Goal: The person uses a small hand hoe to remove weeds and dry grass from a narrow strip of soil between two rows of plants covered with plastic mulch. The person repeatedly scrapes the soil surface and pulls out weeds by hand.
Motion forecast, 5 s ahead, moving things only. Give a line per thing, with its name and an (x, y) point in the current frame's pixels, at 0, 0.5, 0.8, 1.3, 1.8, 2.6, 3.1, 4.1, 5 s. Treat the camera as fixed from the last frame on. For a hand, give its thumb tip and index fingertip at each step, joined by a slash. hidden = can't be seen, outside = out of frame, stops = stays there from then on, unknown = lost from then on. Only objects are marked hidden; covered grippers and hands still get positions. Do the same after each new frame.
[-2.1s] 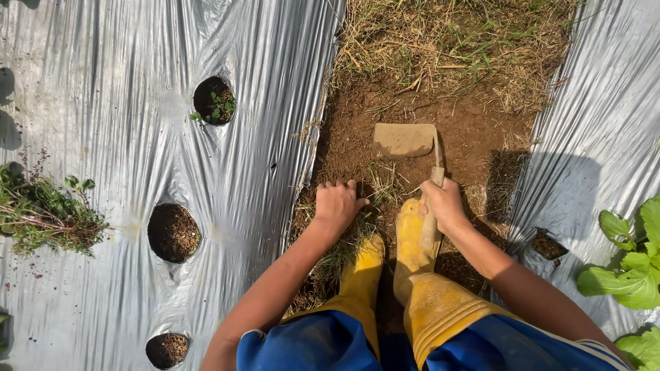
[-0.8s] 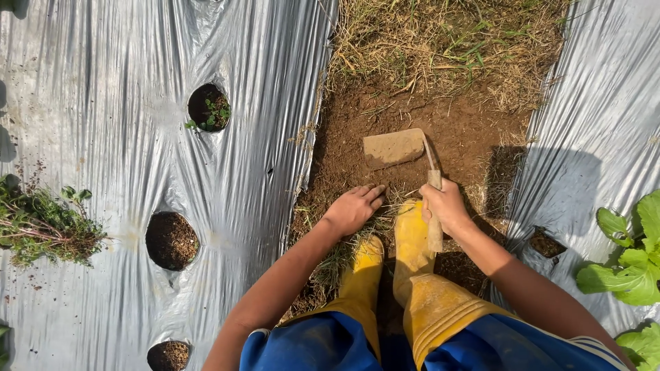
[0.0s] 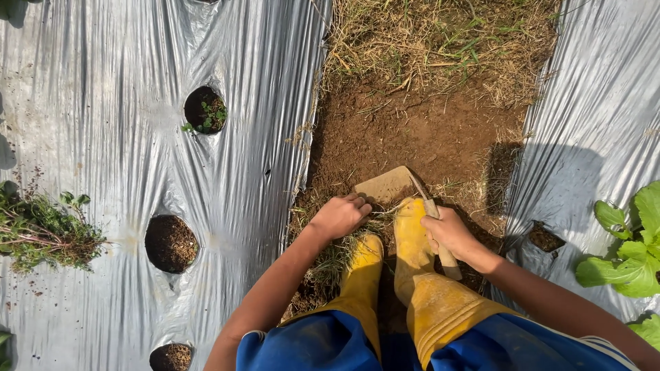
small hand hoe with wooden handle: (393, 184) (401, 169) (427, 142) (443, 126) (491, 138) (395, 193) (418, 189) (351, 196) (480, 110)
left hand: (365, 219)/(362, 214) (371, 221)/(370, 219) (371, 221)/(370, 219) (363, 215)/(369, 212) (381, 224)/(392, 198) (367, 231)/(371, 229) (366, 236)/(368, 232) (346, 252)/(334, 241) (361, 238)/(360, 232)
right hand: (424, 219)/(430, 230) (427, 213)/(430, 220) (438, 196)/(438, 209) (439, 183)/(440, 192) (481, 188)/(481, 190) (415, 233)/(417, 244) (436, 233)/(435, 237) (386, 230)/(392, 239) (466, 157)/(467, 161)

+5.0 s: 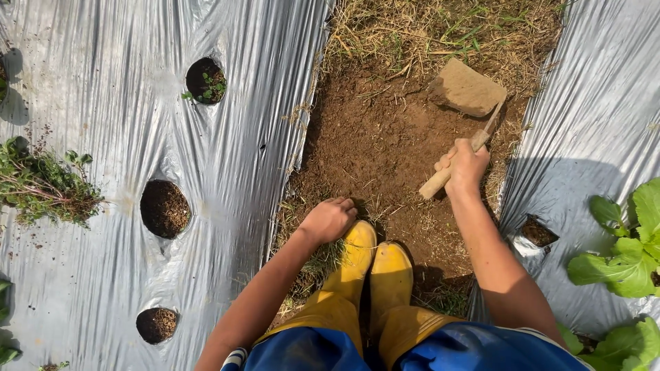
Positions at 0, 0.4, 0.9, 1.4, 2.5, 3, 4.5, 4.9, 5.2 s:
small hand hoe with wooden handle: (473, 92) (423, 161) (459, 182) (486, 156) (482, 162) (473, 169) (458, 192) (491, 162) (478, 200)
left hand: (350, 221)/(350, 216) (369, 212)/(362, 211) (416, 218)/(431, 217) (406, 217)/(415, 216) (420, 218)/(420, 216) (419, 218)/(418, 217) (431, 217)/(456, 223) (423, 224)/(443, 227) (424, 228)/(437, 232)
right hand: (457, 140)/(459, 145) (428, 211)/(427, 213) (455, 234)/(453, 240) (479, 209)/(477, 210) (476, 213)/(475, 219) (473, 220)/(471, 224) (453, 245)/(450, 247) (485, 215)/(487, 223) (460, 251)/(464, 261)

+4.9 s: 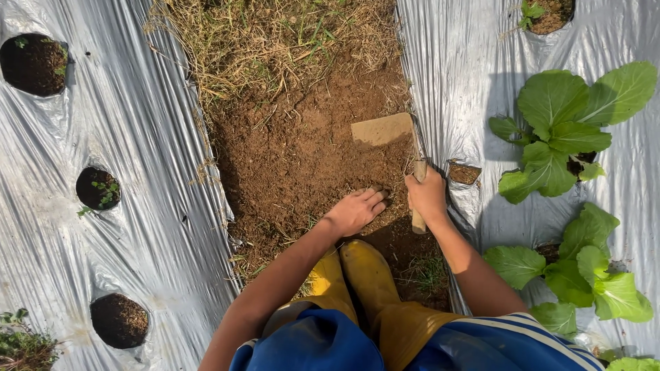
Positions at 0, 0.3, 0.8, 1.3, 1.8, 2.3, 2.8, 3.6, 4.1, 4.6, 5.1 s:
small hand hoe with wooden handle: (390, 129) (400, 166) (393, 188) (403, 193) (431, 169) (461, 168) (416, 154) (448, 162) (455, 162) (463, 162) (468, 163)
left hand: (360, 212)/(379, 206) (361, 216)/(375, 213) (384, 230)/(384, 226) (413, 236)/(420, 234) (410, 217)/(418, 204) (411, 216)/(416, 210) (355, 222)/(355, 216) (407, 224)/(408, 222) (413, 219)/(415, 217) (403, 201)/(402, 203) (408, 189)/(411, 180)
right hand: (409, 177)/(413, 184) (406, 219)/(414, 226) (414, 239)/(415, 244) (420, 240)/(422, 247) (430, 222)/(438, 224) (445, 227)/(446, 226) (419, 203)/(420, 213) (439, 213)/(437, 224) (446, 216)/(441, 223) (451, 217)/(449, 224) (454, 217)/(451, 224)

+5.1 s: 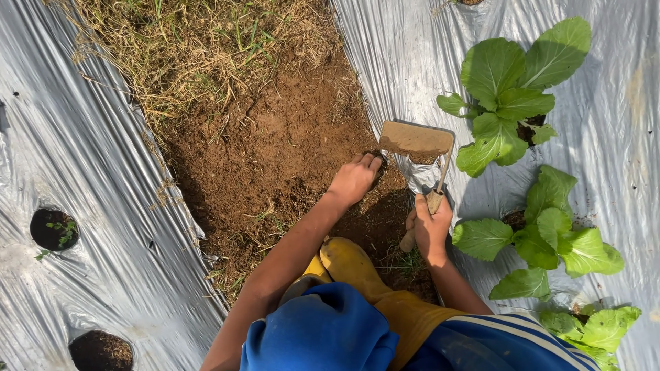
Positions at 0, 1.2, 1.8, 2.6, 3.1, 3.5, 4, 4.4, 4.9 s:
small hand hoe with wooden handle: (424, 141) (379, 140) (332, 135) (338, 164) (333, 144) (303, 75) (326, 70) (339, 97) (350, 59)
left hand: (373, 176)/(375, 166) (335, 207)/(344, 203) (302, 222)/(294, 216) (277, 228)/(269, 223) (264, 248)/(262, 250) (267, 249)/(263, 252) (273, 158)/(263, 164) (333, 122)/(339, 122) (345, 145)/(341, 134)
right hand: (419, 197)/(417, 204) (383, 188)/(382, 203) (346, 175)/(346, 191) (361, 198)/(363, 207) (359, 170)/(362, 183) (334, 92)/(338, 111) (359, 98)/(360, 118) (371, 132)/(372, 147) (381, 110)/(377, 127)

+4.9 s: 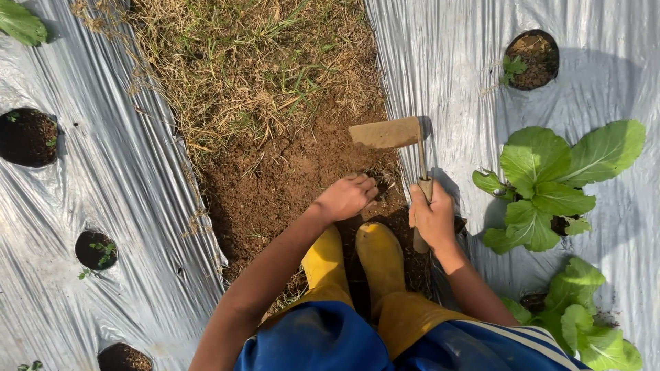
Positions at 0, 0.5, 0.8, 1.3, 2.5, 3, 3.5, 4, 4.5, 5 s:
small hand hoe with wooden handle: (393, 133) (367, 135) (368, 141) (372, 144) (417, 132) (393, 137) (366, 156) (371, 149) (400, 127) (417, 128)
left hand: (375, 205)/(372, 193) (373, 197)/(376, 196) (377, 199)/(376, 196) (378, 204)/(378, 199) (389, 209)/(403, 177) (349, 197)/(357, 193) (358, 200)/(359, 195) (367, 204)/(378, 196) (382, 186)/(389, 182) (374, 172)/(378, 176)
right hand: (418, 188)/(411, 202) (394, 167)/(387, 182) (393, 175)/(391, 186) (396, 177)/(397, 190) (434, 187)/(422, 206) (411, 182)/(403, 201) (389, 199)/(386, 215) (390, 187)/(385, 202) (412, 184)/(407, 193) (425, 185)/(418, 195)

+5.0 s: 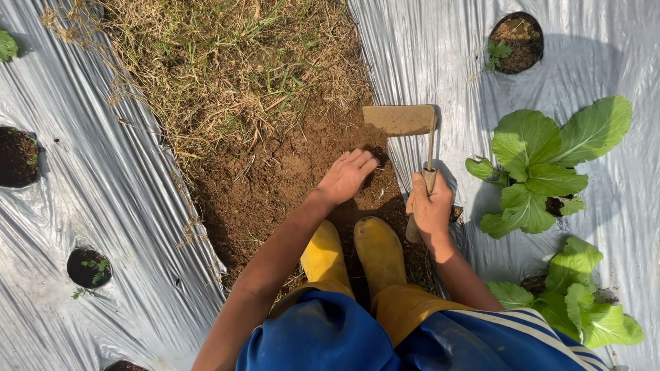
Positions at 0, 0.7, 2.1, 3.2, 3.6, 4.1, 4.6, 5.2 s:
small hand hoe with wooden handle: (406, 120) (407, 120) (344, 161) (280, 127) (267, 126) (277, 127) (261, 10) outside
left hand: (367, 167)/(371, 171) (359, 158)/(366, 164) (283, 215)/(277, 214) (280, 223)/(284, 219) (257, 242)/(261, 232) (213, 166)/(207, 153) (249, 99)/(245, 82) (261, 111)/(262, 105)
right hand: (419, 176)/(412, 187) (418, 176)/(409, 186) (374, 187)/(372, 201) (307, 134)/(319, 153) (300, 127)/(312, 138) (297, 108)/(315, 106) (298, 25)/(303, 43) outside

